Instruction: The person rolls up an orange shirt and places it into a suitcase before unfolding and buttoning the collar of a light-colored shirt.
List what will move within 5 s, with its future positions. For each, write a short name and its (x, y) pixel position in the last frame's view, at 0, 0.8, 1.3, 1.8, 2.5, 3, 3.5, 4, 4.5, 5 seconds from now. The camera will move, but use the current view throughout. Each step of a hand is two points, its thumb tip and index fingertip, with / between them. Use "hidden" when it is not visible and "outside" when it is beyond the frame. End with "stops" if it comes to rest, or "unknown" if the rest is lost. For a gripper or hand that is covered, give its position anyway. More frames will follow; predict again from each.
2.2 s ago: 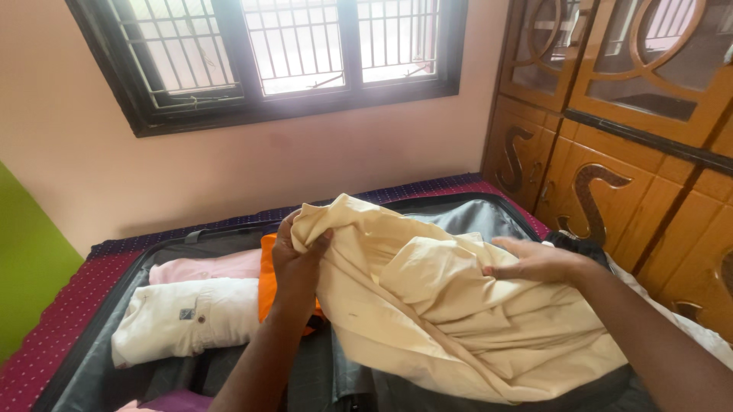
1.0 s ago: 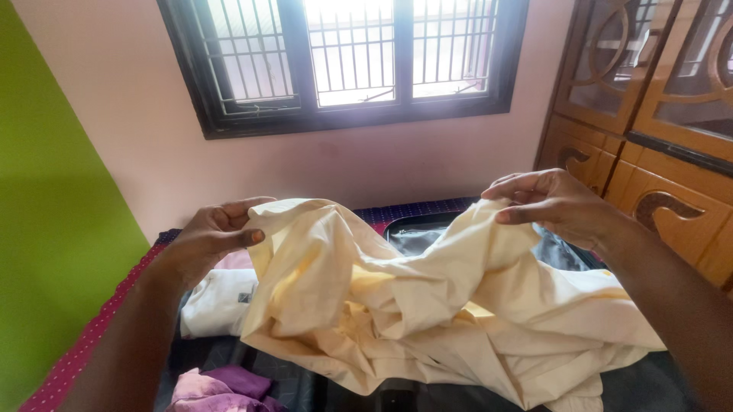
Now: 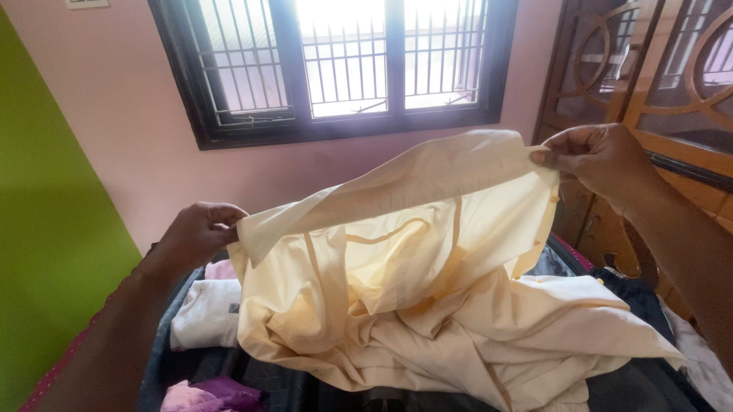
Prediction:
cream button-up shirt: (418, 280) (434, 302) (432, 312) (441, 316) (445, 315) (465, 279) (476, 266) (481, 264) (482, 251) (472, 194)
left hand: (247, 233)/(251, 224) (322, 205)/(332, 205) (399, 225)/(400, 219) (391, 217)/(364, 176) (398, 233)/(403, 217) (284, 187)/(283, 179) (295, 196)/(281, 161) (305, 221)/(302, 206) (304, 173)/(301, 169) (249, 87)/(241, 80)
right hand: (541, 158)/(543, 155) (517, 152)/(510, 152) (420, 203)/(411, 190) (406, 263)/(439, 190) (436, 262)/(434, 227) (539, 195)/(530, 160) (580, 138)/(571, 123) (596, 115)/(588, 112) (609, 93)/(601, 92) outside

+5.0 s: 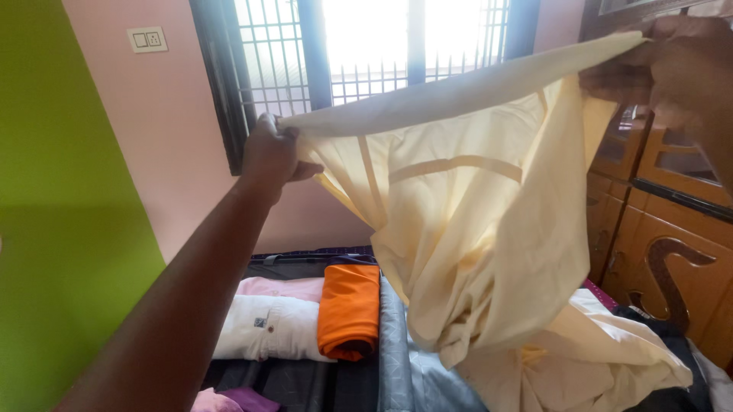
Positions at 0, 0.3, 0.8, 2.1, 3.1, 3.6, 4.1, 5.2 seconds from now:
cream button-up shirt: (487, 229) (454, 200) (362, 198) (426, 343) (428, 357) (409, 352) (422, 370) (420, 361)
left hand: (292, 130)/(285, 123) (227, 70)/(220, 60) outside (314, 252)/(304, 254) (310, 301)/(304, 299) (359, 261)/(357, 262) (407, 294)/(409, 294) (408, 295)/(407, 292)
right hand: (626, 47)/(612, 46) (577, 51)/(606, 8) (581, 10)/outside (485, 239)/(498, 242) (526, 291)/(533, 289) (457, 272)/(455, 267) (420, 295)/(414, 295) (419, 300)/(416, 298)

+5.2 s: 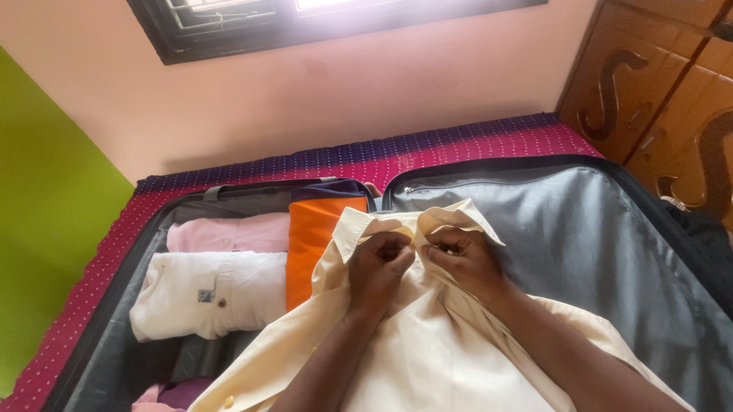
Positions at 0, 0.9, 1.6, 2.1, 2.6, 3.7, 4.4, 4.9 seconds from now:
left hand: (409, 249)/(408, 243) (411, 250)/(410, 243) (417, 250)/(410, 245) (410, 244)/(393, 221) (405, 247)/(384, 227) (399, 251)/(380, 228) (404, 250)/(402, 238) (410, 252)/(401, 238)
right hand: (426, 251)/(422, 247) (430, 252)/(423, 245) (423, 262)/(418, 252) (420, 261)/(416, 247) (420, 257)/(418, 246) (418, 253)/(415, 255) (415, 260)/(417, 254) (416, 263)/(414, 260)

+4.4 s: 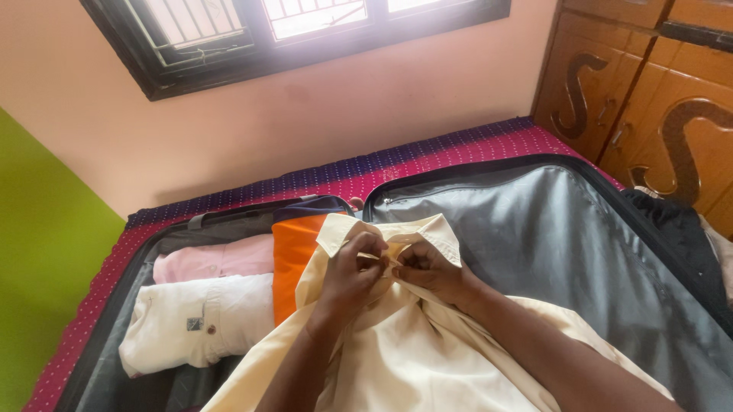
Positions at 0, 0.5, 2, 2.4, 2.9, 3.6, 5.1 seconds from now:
cream button-up shirt: (418, 349) (417, 350) (421, 346) (407, 353) (404, 348) (412, 341) (436, 323)
left hand: (384, 260)/(381, 249) (387, 261)/(380, 249) (396, 259)/(382, 251) (361, 231)/(357, 234) (317, 240)/(322, 236) (337, 238)/(321, 235) (348, 263)/(333, 236)
right hand: (398, 270)/(400, 263) (397, 272)/(395, 270) (412, 256)/(398, 253) (404, 270)/(403, 269) (416, 228)/(416, 230) (435, 247)/(439, 233) (450, 192)/(464, 172)

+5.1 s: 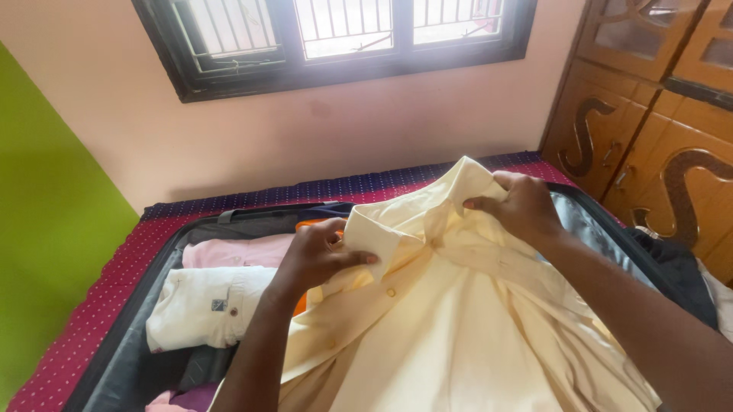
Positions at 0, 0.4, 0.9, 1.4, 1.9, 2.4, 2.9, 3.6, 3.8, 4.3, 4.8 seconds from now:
cream button-up shirt: (447, 320) (453, 311) (447, 281) (426, 258) (415, 148) (377, 24) (391, 57) (409, 269) (412, 292) (402, 311) (401, 311)
left hand: (372, 257)/(359, 232) (342, 294)/(336, 288) (262, 186)/(279, 191) (121, 37)/(144, 55) outside unknown
right hand: (468, 203)/(481, 187) (472, 171)/(499, 159) (545, 109)/(541, 104) (575, 73)/(584, 75) outside unknown

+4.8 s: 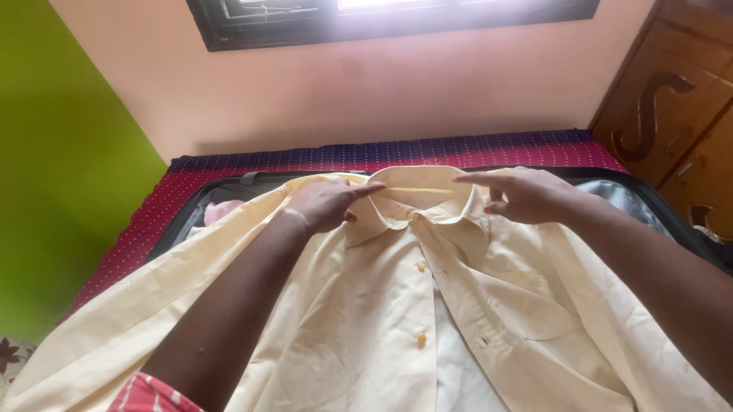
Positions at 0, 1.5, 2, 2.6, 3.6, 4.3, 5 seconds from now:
cream button-up shirt: (418, 309) (421, 334) (428, 338) (424, 333) (421, 340) stops
left hand: (353, 220)/(383, 186) (428, 288)/(427, 278) (430, 287)/(433, 280) (436, 286)/(439, 282) (439, 285)/(434, 280) stops
right hand: (484, 208)/(460, 180) (441, 291)/(450, 283) (440, 302)/(444, 285) (458, 273)/(450, 278) (453, 279)/(446, 274) (450, 291)/(445, 258) (443, 293)/(441, 265)

